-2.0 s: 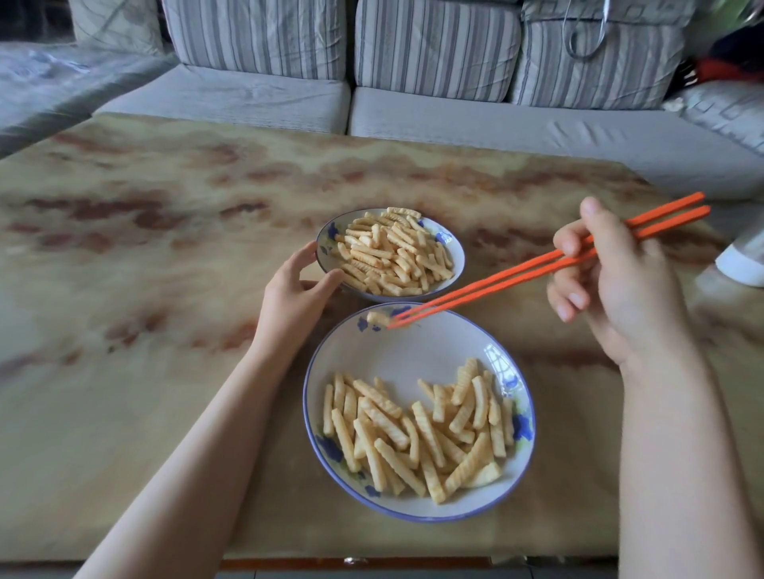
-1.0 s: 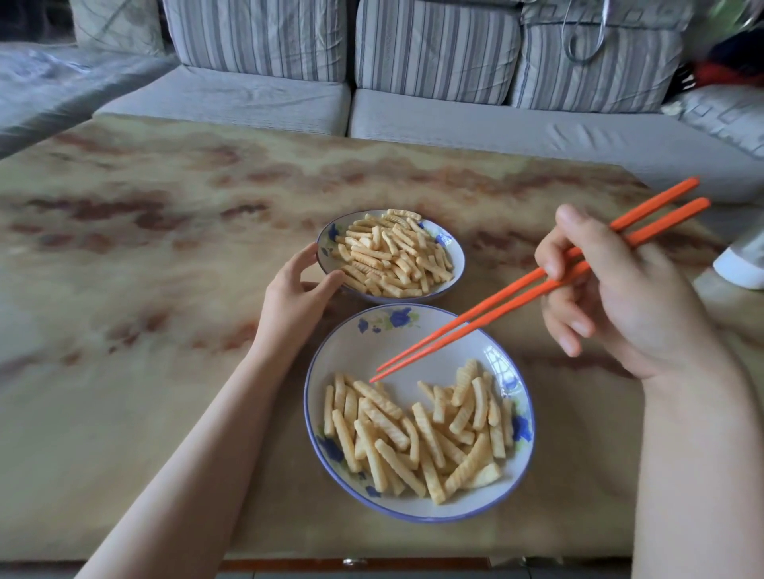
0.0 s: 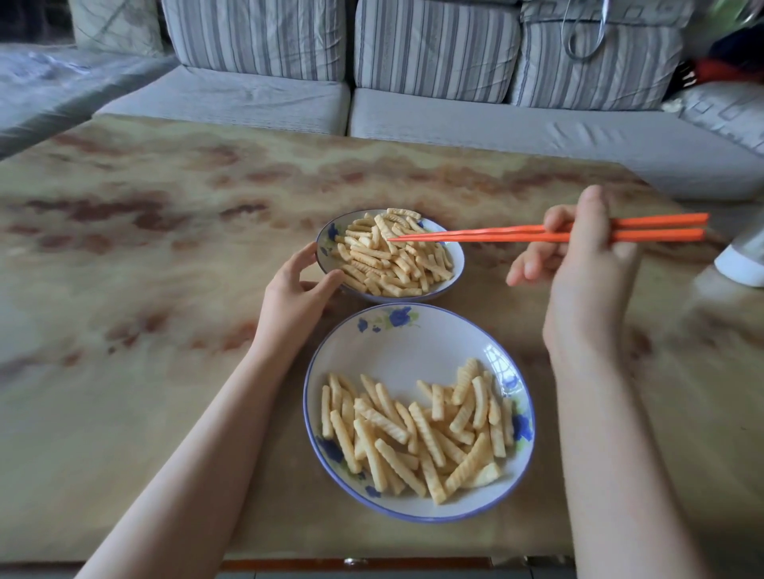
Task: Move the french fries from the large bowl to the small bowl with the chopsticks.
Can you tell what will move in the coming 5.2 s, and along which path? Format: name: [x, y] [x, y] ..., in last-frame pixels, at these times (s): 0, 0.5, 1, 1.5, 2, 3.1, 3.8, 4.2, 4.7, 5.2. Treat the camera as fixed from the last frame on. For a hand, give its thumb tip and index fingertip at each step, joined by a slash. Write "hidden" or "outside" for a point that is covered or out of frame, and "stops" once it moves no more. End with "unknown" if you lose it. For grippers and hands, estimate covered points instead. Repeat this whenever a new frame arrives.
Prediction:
pair of orange chopsticks: [549, 234] [547, 237] [510, 289] [550, 240] [513, 240] [562, 250] [468, 240] [546, 255] [519, 288] [568, 242]
french fry: [371, 392] [371, 392] [369, 391] [374, 289] [379, 239] hidden hidden hidden hidden hidden
french fry: hidden hidden hidden [382, 384] [382, 384] [374, 295] [347, 254] hidden hidden hidden
french fry: hidden hidden hidden [390, 389] [390, 389] [390, 389] [390, 389] [390, 389] [383, 388] [390, 273]
right hand: [589, 194]/[551, 232] [578, 187]/[554, 234] [517, 218]/[519, 287] [592, 181]/[568, 230] [546, 198]/[505, 238] [601, 192]/[591, 235] [492, 197]/[459, 240] [569, 186]/[542, 252] [532, 214]/[526, 279] [609, 192]/[591, 232]

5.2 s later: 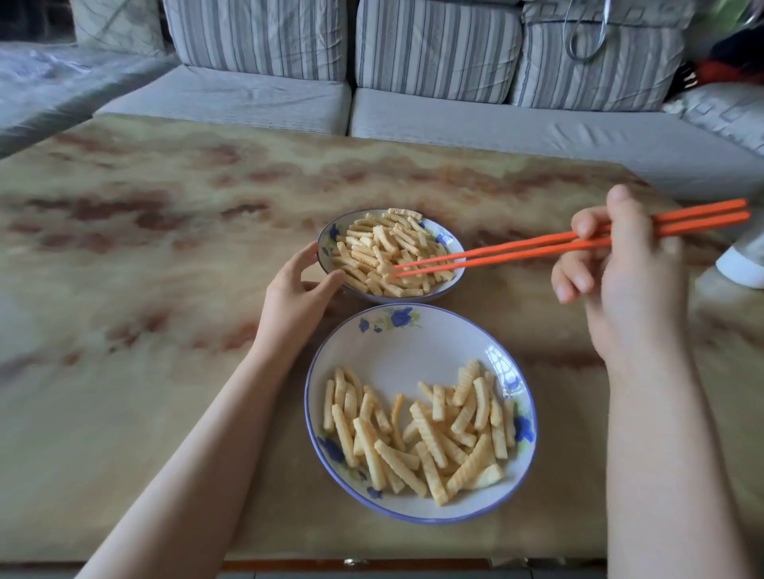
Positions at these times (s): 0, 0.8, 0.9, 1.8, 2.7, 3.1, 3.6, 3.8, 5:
pair of orange chopsticks: [571, 242] [520, 277] [504, 285] [553, 240] [478, 291] [502, 277] [537, 239] [499, 237] [497, 286]
french fry: [355, 382] [355, 382] [355, 383] [402, 251] hidden hidden hidden hidden hidden
french fry: [340, 389] [340, 389] [340, 389] [340, 389] [342, 394] [356, 358] [389, 232] [372, 234] hidden
french fry: [328, 405] [328, 405] [328, 405] [328, 405] [328, 405] [328, 405] [328, 405] [328, 405] [347, 381]
right hand: [612, 193]/[594, 233] [545, 207]/[535, 266] [524, 214]/[516, 276] [590, 201]/[552, 239] [495, 216]/[495, 284] [534, 205]/[528, 259] [584, 207]/[542, 238] [537, 206]/[496, 238] [522, 211]/[521, 267]

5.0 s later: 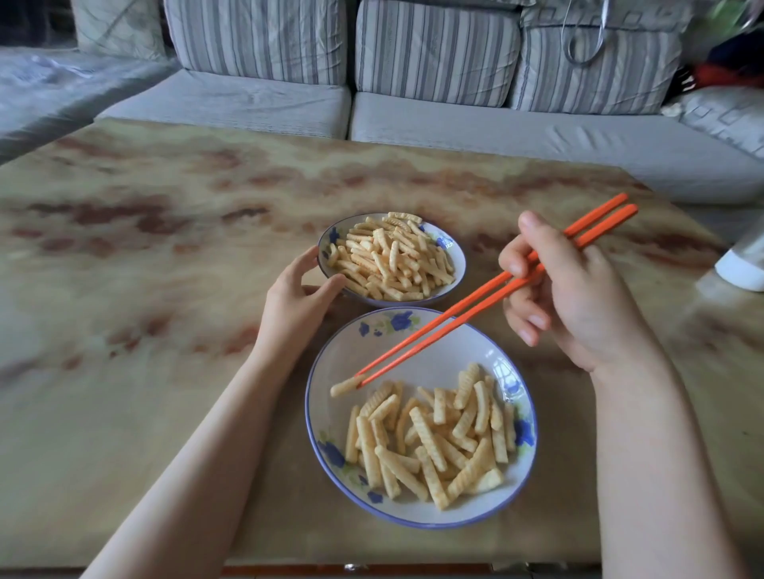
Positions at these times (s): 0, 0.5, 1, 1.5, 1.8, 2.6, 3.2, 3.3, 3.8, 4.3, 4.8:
pair of orange chopsticks: [497, 290] [501, 243] [500, 243] [519, 301] [519, 297] [474, 240] [525, 280] [519, 292] [499, 289] [518, 304] [545, 259]
french fry: [347, 386] [363, 254] hidden hidden hidden hidden hidden hidden hidden hidden hidden
french fry: [377, 399] [377, 399] [377, 399] [377, 399] [376, 381] [368, 242] hidden hidden hidden hidden hidden
french fry: hidden hidden hidden hidden hidden [385, 411] [385, 411] [385, 411] [385, 411] [384, 413] [372, 304]
right hand: [522, 215]/[520, 271] [542, 204]/[503, 243] [537, 189]/[497, 241] [547, 232]/[541, 276] [550, 225]/[551, 271] [497, 203]/[462, 237] [559, 214]/[543, 268] [545, 222]/[538, 274] [509, 219]/[508, 278] [535, 227]/[532, 288] [589, 202]/[582, 239]

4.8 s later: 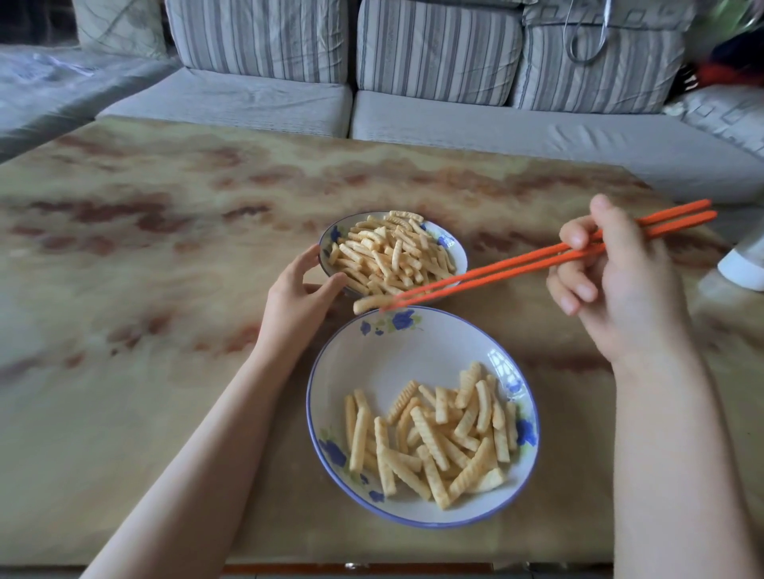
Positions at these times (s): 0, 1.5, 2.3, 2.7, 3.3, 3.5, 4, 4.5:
pair of orange chopsticks: [548, 258] [501, 300] [543, 236] [503, 237] [516, 278] [491, 291] [478, 282] [514, 238]
french fry: [359, 438] [359, 438] [368, 238] [367, 235] hidden hidden hidden hidden
french fry: [351, 420] [351, 420] [351, 420] [351, 420] [351, 420] [351, 420] [335, 365] [379, 235]
right hand: [593, 201]/[585, 238] [527, 217]/[525, 278] [587, 198]/[565, 227] [537, 204]/[499, 235] [543, 205]/[535, 264] [505, 220]/[503, 279] [515, 206]/[512, 258] [552, 207]/[514, 238]

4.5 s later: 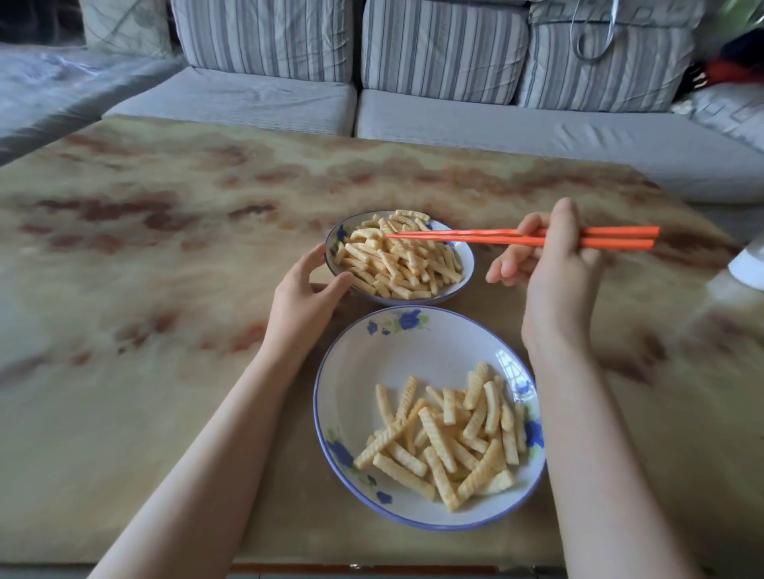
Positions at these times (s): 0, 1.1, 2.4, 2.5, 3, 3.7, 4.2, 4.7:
pair of orange chopsticks: [523, 238] [519, 293] [557, 292] [557, 290] [551, 294] [546, 242] [562, 241] [506, 322]
french fry: [406, 398] [406, 398] [412, 369] [411, 368] [408, 368] [421, 227] hidden hidden
right hand: [562, 207]/[523, 237] [528, 214]/[528, 286] [592, 224]/[575, 274] [593, 220]/[576, 275] [578, 226]/[572, 277] [582, 214]/[540, 242] [610, 195]/[567, 236] [528, 235]/[529, 298]

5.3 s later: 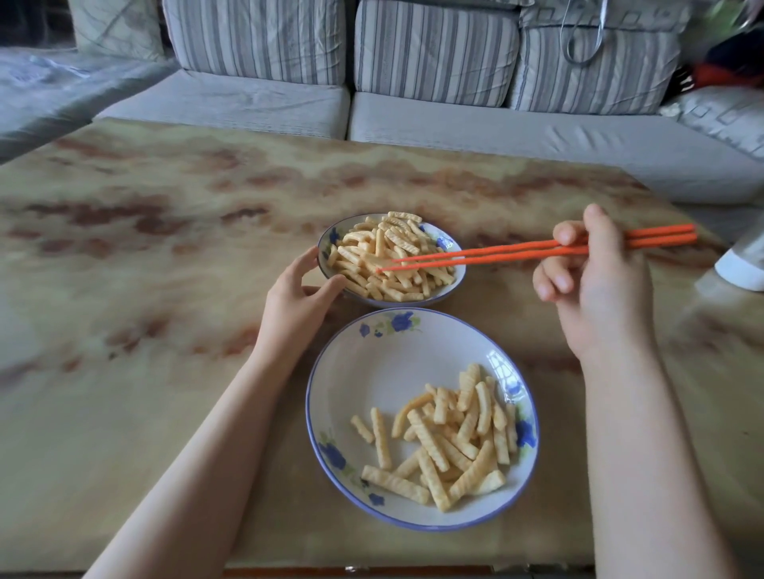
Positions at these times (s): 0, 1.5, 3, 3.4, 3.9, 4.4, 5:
pair of orange chopsticks: [538, 251] [478, 315] [548, 251] [571, 259] [520, 312] [500, 315] [573, 252]
french fry: [362, 429] [362, 429] [392, 261] [426, 272] hidden hidden hidden
french fry: [381, 437] [381, 437] [381, 437] [381, 437] [381, 437] [376, 421] [433, 232]
right hand: [586, 209]/[573, 238] [492, 236]/[502, 294] [595, 210]/[582, 240] [612, 223]/[577, 256] [550, 231]/[551, 286] [522, 233]/[532, 288] [616, 225]/[577, 251]

